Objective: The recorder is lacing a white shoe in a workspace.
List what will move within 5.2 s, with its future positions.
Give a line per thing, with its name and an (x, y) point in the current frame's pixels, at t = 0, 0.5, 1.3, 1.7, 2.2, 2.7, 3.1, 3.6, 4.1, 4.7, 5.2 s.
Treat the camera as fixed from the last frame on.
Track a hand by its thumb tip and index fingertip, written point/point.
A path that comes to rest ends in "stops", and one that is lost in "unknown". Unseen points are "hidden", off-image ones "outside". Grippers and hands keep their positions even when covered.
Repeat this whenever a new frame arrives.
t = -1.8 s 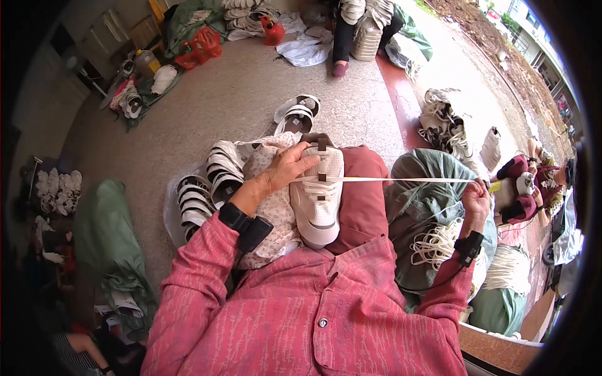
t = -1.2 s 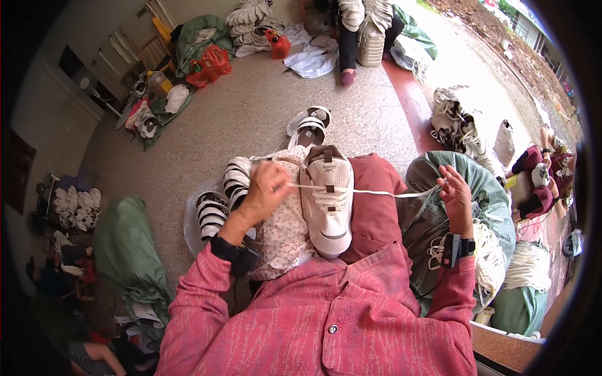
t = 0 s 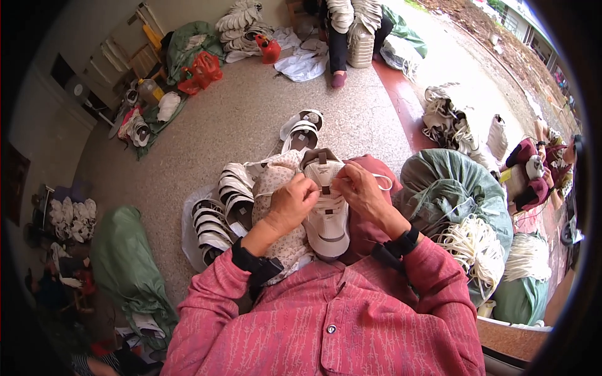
white shoelace: (331, 196) (334, 191) (343, 194) (343, 196) (343, 196) (345, 194) (342, 192) (330, 193) (308, 175) (333, 193) (331, 193)
left hand: (316, 193)/(313, 191) (317, 185)/(310, 187) (337, 184)/(336, 181) (337, 187)/(336, 183) (337, 185)/(336, 182) (332, 175)/(334, 174) (336, 178)/(338, 174) (310, 147)/(306, 148) (244, 127)/(243, 117) (322, 191)/(327, 179) (322, 194)/(329, 181)
right hand: (335, 183)/(341, 181) (359, 182)/(363, 188) (356, 188)/(354, 190) (352, 187)/(350, 188) (349, 185)/(347, 175) (355, 180)/(342, 172) (353, 191)/(344, 176) (350, 186)/(345, 180) (354, 170)/(350, 173) (354, 184)/(350, 189) (345, 191)/(349, 186)

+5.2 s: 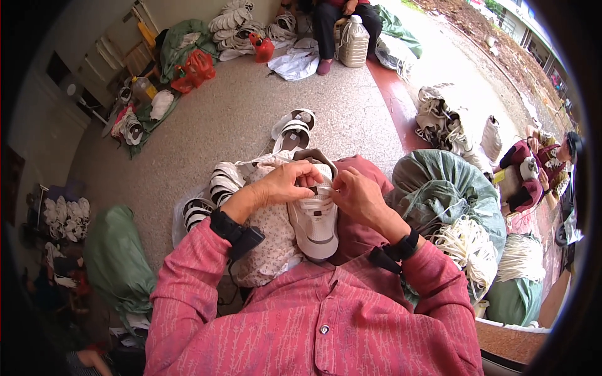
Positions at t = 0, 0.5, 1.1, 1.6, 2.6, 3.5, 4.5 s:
white shoelace: (321, 195) (319, 197) (318, 197) (309, 193) (283, 191) (302, 192) (306, 199)
left hand: (311, 195)/(319, 182) (322, 194)/(324, 189) (321, 193)/(316, 188) (293, 193)/(293, 196) (175, 184)/(183, 177) (297, 191)/(295, 190) (298, 195)/(306, 181)
right hand: (334, 193)/(339, 187) (343, 192)/(345, 186) (327, 179)/(330, 175) (330, 168)/(331, 168) (347, 189)/(352, 183) (307, 193)/(311, 196) (314, 179)/(316, 180)

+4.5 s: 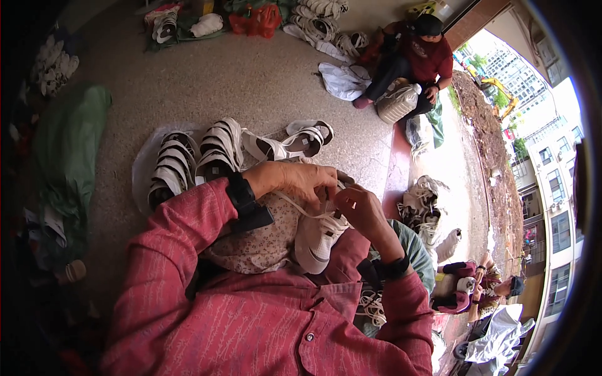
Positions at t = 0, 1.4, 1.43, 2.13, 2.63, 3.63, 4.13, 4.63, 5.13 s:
white shoelace: (320, 213) (338, 205) (338, 205) (335, 204) (333, 205) (327, 205) stops
left hand: (317, 207)/(330, 199) (321, 210)/(317, 206) (321, 210)/(317, 207) (322, 197)/(330, 193) (320, 213)/(318, 208) (328, 198)/(323, 194) (305, 210)/(314, 197) (311, 212)/(306, 202) (313, 205)/(302, 206)
right hand: (339, 202)/(338, 203) (397, 170)/(394, 169) (403, 170)/(400, 170) (404, 185)/(402, 182) (408, 183)/(406, 180) (343, 206)/(345, 202) (334, 204)/(334, 199) (342, 212)/(344, 208) (363, 201)/(360, 188)

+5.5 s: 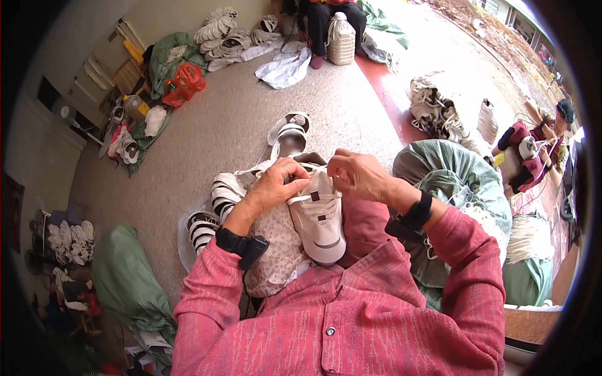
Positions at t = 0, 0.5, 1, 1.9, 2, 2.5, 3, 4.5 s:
left hand: (306, 185)/(304, 181) (299, 211)/(297, 205) (312, 188)/(306, 174) (311, 162)/(310, 162) (316, 163)/(313, 160) (307, 155)/(312, 155) (262, 137)/(275, 144) (209, 191)/(216, 186)
right hand: (340, 182)/(333, 175) (348, 196)/(346, 191) (328, 180)/(336, 174) (342, 156)/(335, 158) (343, 163)/(335, 165) (320, 152)/(322, 163) (310, 161)/(299, 173) (388, 118)/(375, 123)

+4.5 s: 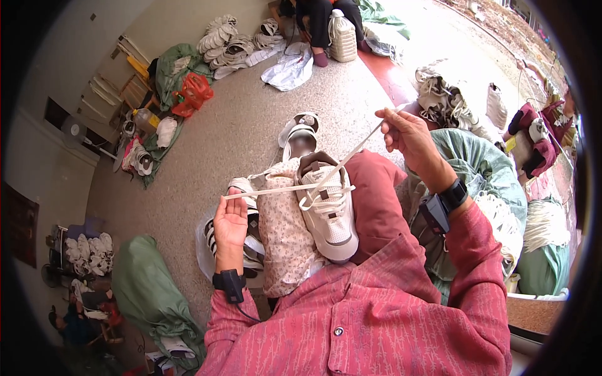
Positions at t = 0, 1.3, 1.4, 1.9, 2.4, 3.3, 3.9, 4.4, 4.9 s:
white shoelace: (320, 186) (324, 192) (325, 192) (324, 190) (332, 193) (323, 191) stops
left hand: (222, 197)/(228, 192) (296, 195)/(293, 196) (296, 194)/(293, 196) (297, 195)/(293, 195) (335, 175)/(335, 172) (304, 160)/(302, 160) (300, 181)/(302, 172) (328, 175)/(330, 168) (301, 180)/(303, 172)
right hand: (389, 111)/(378, 118) (352, 184)/(354, 188) (353, 186)/(355, 189) (352, 186)/(352, 187) (353, 180)/(356, 188) (351, 177)/(336, 173) (354, 179)/(352, 176) (356, 177)/(353, 171) (366, 186)/(359, 176)

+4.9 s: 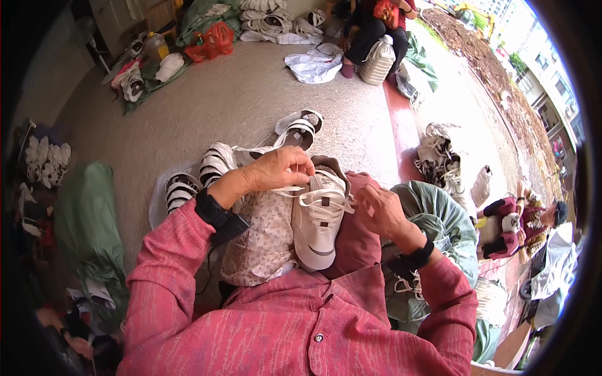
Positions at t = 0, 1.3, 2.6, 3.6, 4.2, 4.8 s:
left hand: (306, 177)/(310, 171) (309, 198)/(311, 187) (295, 210)/(297, 196) (302, 204)/(303, 192) (301, 206)/(296, 201) (291, 220)/(291, 207)
right hand: (362, 209)/(360, 197) (340, 165)/(342, 164) (351, 207)/(344, 203) (351, 211)/(351, 207) (342, 232)/(349, 223) (356, 244)/(351, 223)

